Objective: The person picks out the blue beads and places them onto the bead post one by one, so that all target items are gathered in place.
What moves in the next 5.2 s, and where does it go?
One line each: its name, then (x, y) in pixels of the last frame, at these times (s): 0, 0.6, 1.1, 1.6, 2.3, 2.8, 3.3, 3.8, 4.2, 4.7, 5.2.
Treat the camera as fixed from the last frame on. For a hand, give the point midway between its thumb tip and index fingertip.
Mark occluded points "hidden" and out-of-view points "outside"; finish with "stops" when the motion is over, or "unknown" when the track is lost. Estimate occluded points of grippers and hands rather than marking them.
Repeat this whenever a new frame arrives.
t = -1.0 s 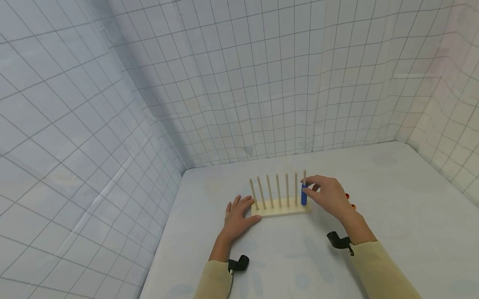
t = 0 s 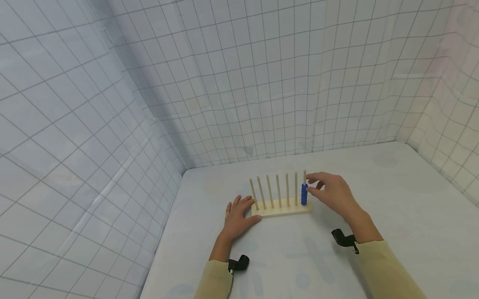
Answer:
blue bead: hidden (342, 210) (342, 210) (342, 210) (342, 210) (339, 210) (334, 205) (329, 198) (326, 194) (321, 188) (320, 183)
right hand: (299, 183) (312, 186) (322, 196) (329, 203) (333, 210) (331, 210) (325, 206) (319, 200) (316, 195) (312, 190) (310, 185)

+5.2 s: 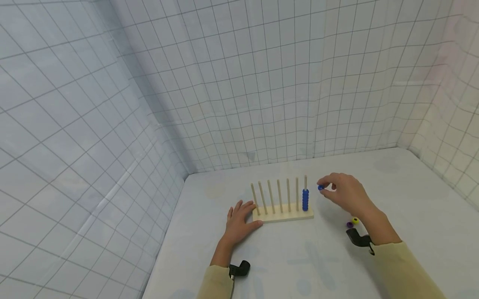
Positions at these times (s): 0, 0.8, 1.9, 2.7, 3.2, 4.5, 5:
blue bead: (321, 188) (316, 178) (308, 173) (305, 175) (306, 176) (305, 181) (305, 184)
right hand: (311, 189) (307, 180) (300, 174) (297, 176) (296, 178) (297, 183) (297, 185)

